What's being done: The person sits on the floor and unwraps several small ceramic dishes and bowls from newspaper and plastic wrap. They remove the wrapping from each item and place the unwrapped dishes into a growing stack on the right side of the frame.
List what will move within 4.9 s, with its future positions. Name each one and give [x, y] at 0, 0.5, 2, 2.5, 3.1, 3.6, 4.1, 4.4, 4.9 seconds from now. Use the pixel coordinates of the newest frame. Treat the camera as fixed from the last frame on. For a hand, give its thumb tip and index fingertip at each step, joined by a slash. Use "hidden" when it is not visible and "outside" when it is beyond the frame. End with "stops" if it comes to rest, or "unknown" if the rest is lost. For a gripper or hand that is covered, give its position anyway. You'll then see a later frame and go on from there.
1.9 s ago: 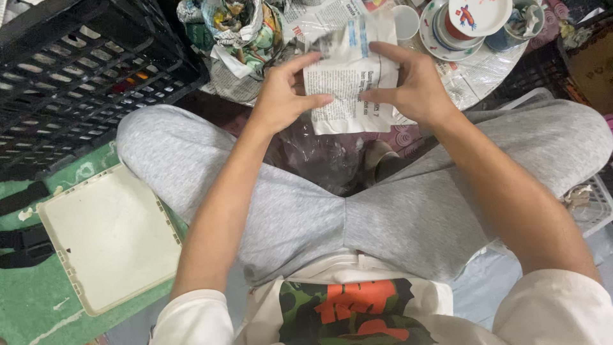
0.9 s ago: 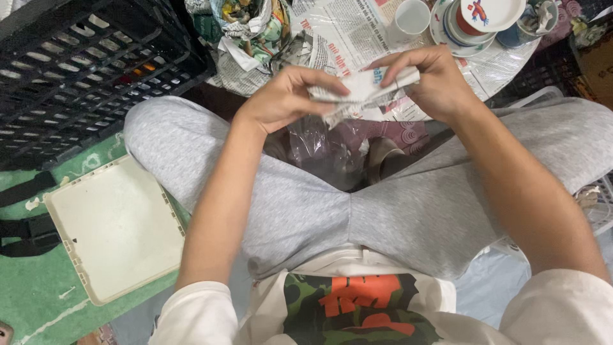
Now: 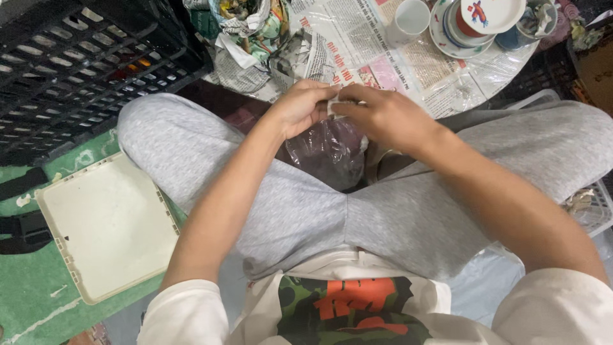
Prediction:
newspaper sheet with blue patch: [335, 103] [367, 88] [414, 11] outside hidden hidden hidden hidden hidden
small white cup: [410, 19] [410, 19] [410, 19] outside hidden hidden hidden hidden hidden
newspaper sheet with dense small print: [299, 59] [299, 59] [299, 59] [299, 59] [299, 59] [299, 59] [299, 59] [322, 74] [328, 61]
left hand: [336, 87]/[346, 94] [344, 92]/[349, 71] [380, 92]/[388, 79] [380, 88]/[387, 73] [372, 95]/[377, 78] [329, 102]/[347, 70] [307, 106]/[334, 50] [313, 111]/[336, 35] [328, 110]/[334, 21]
right hand: [354, 124]/[337, 108] [379, 76]/[369, 67] [406, 40]/outside outside outside [374, 98]/[369, 68] [343, 80]/[345, 54] [336, 69]/[339, 64] [340, 53]/[331, 52]

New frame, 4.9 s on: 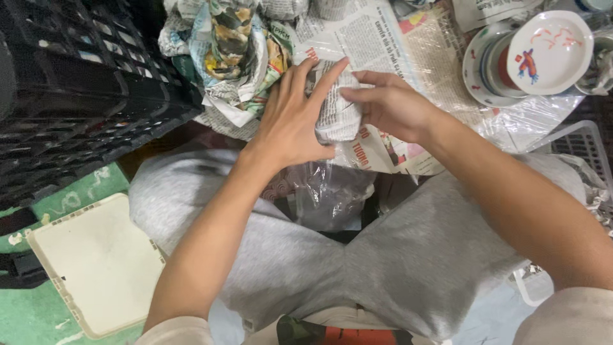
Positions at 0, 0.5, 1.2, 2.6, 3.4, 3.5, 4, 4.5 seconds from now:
newspaper sheet with dense small print: [333, 103] [363, 86] [392, 106] [381, 97] [374, 76] [374, 76] [386, 87] [356, 111]
brown ceramic bowl: hidden hidden [427, 75] [420, 85] [417, 73] [418, 77] [425, 90] [406, 90]
left hand: [331, 153]/[342, 59] [370, 128]/[359, 48] [377, 106]/[368, 74] [364, 88]/[361, 64] [361, 85]/[358, 51] [365, 81]/[360, 54] [389, 127]/[376, 50] [332, 63]/[343, 67]
right hand: [348, 90]/[337, 80] [409, 85]/[390, 60] [425, 93]/[430, 65] [432, 117]/[431, 98] [425, 106]/[412, 125] [420, 112]/[418, 123] [426, 106]/[417, 116] [419, 105]/[417, 113]

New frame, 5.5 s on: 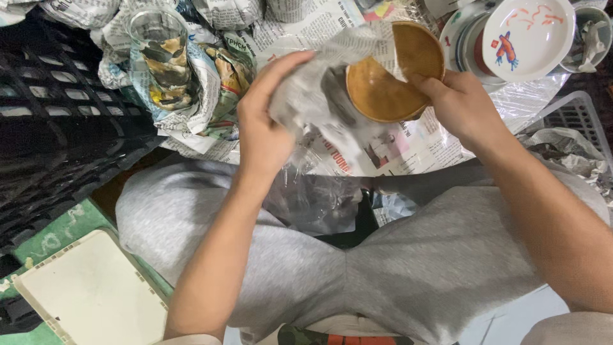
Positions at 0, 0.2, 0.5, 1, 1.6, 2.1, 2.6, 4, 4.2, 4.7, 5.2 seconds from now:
newspaper sheet with dense small print: [318, 94] [345, 97] [359, 107] [347, 124] [356, 108] [355, 105] [365, 122] [363, 135] [360, 153] [351, 171] [375, 139]
brown ceramic bowl: [395, 73] [412, 51] [413, 40] [413, 45] stops
left hand: [306, 101]/[312, 62] [324, 159]/[343, 102] [338, 131]/[338, 112] [335, 146]/[349, 117] [322, 131]/[335, 96] [327, 135]/[321, 77] [331, 131]/[326, 112] [338, 136]/[345, 118] [338, 146]/[350, 129] [347, 149]/[359, 146] [357, 126]/[366, 123]
right hand: [420, 78]/[417, 94] [423, 71]/[414, 91] [423, 62]/[409, 80] [382, 104]/[380, 107] [378, 123]/[376, 82] [384, 119]/[397, 62] [393, 117]/[396, 96] [402, 144]/[384, 132] [393, 164]/[377, 156] [366, 181]/[347, 142] [384, 135]/[383, 114]

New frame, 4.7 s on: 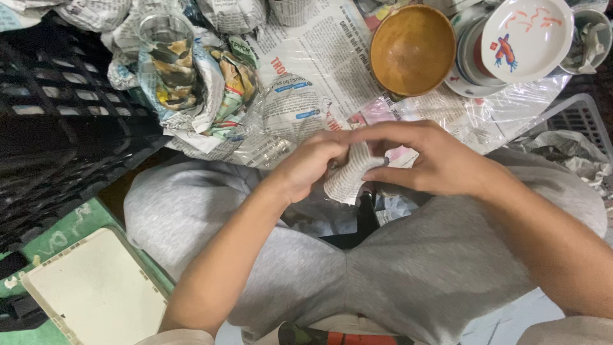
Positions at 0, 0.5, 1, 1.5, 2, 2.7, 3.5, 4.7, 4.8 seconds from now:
newspaper sheet with dense small print: [352, 172] [377, 141] [370, 130] [358, 106] [364, 111] hidden hidden hidden hidden
left hand: [349, 150]/[361, 147] [360, 127]/[368, 125] [358, 134]/[362, 120] [347, 116]/[343, 90] [346, 118]/[345, 106] [363, 124]/[369, 111] [362, 135]/[369, 120] [331, 133]/[320, 94] [342, 133]/[335, 95]
right hand: [368, 182]/[350, 143] [386, 137]/[386, 116] [396, 128]/[387, 106] [409, 112]/[421, 79] [406, 110]/[414, 90] outside outside outside outside

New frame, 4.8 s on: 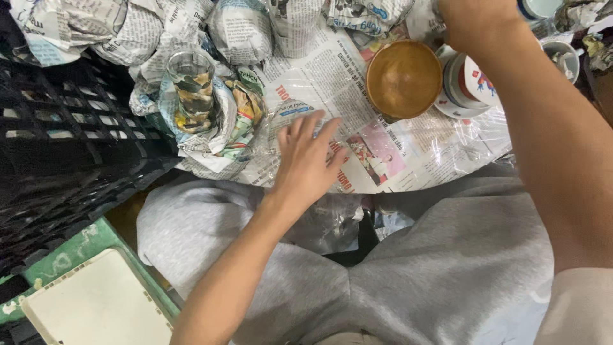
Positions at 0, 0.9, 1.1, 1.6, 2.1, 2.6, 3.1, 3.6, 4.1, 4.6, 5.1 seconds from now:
brown ceramic bowl: [403, 79] [417, 63] [427, 44] [429, 24] [419, 44] stops
newspaper sheet with blue and black headlines: [426, 19] outside hidden hidden [365, 126] [300, 134] [278, 144] [302, 148] [320, 156] [319, 158] [341, 171]
small glossy black dish: hidden hidden hidden hidden hidden hidden hidden [343, 113] [353, 138] [351, 138] [363, 156]
left hand: [343, 153]/[336, 120] [377, 74]/[389, 93] [389, 57]/[402, 76] [419, 27]/[434, 42] [341, 89]/[358, 95] [332, 104]/[342, 104] [285, 91]/[344, 96] [302, 114]/[346, 116] [298, 112]/[344, 121] [296, 116]/[334, 119] [332, 118]/[363, 127]
right hand: [454, 29]/[455, 15] [514, 21]/outside [533, 42]/[551, 17] [511, 58]/[514, 38] [383, 144]/[362, 134] [355, 107]/[359, 79] [368, 97]/[358, 99] [349, 159]/[338, 141] [395, 149]/[387, 140] [424, 123]/[394, 135] [373, 147]/[375, 119]

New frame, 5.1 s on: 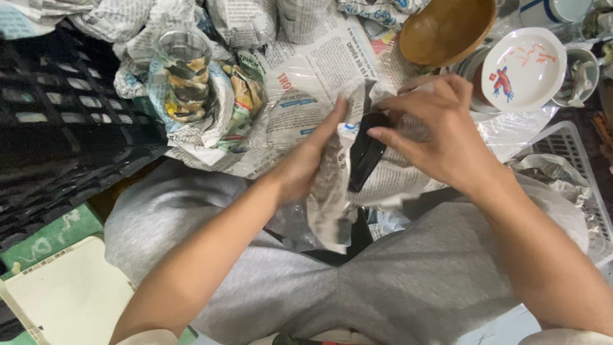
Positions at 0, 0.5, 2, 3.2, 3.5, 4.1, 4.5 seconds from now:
newspaper sheet with blue and black headlines: [354, 168] [349, 164] [377, 120] [367, 151] [358, 129] [347, 134] [374, 102]
small glossy black dish: [368, 149] [409, 111] hidden [382, 99] stops
left hand: [337, 105]/[367, 117] [355, 113]/[361, 110] [342, 132]/[349, 120] [346, 113]/[360, 136] [340, 121]/[350, 120] [340, 151]/[352, 123] [326, 108]/[331, 117]
right hand: [378, 139]/[383, 109] [409, 112]/[410, 94] [403, 103]/[409, 64] [384, 144]/[371, 117] [338, 193]/[336, 146] [349, 162]/[350, 114] [396, 107]/[399, 93]

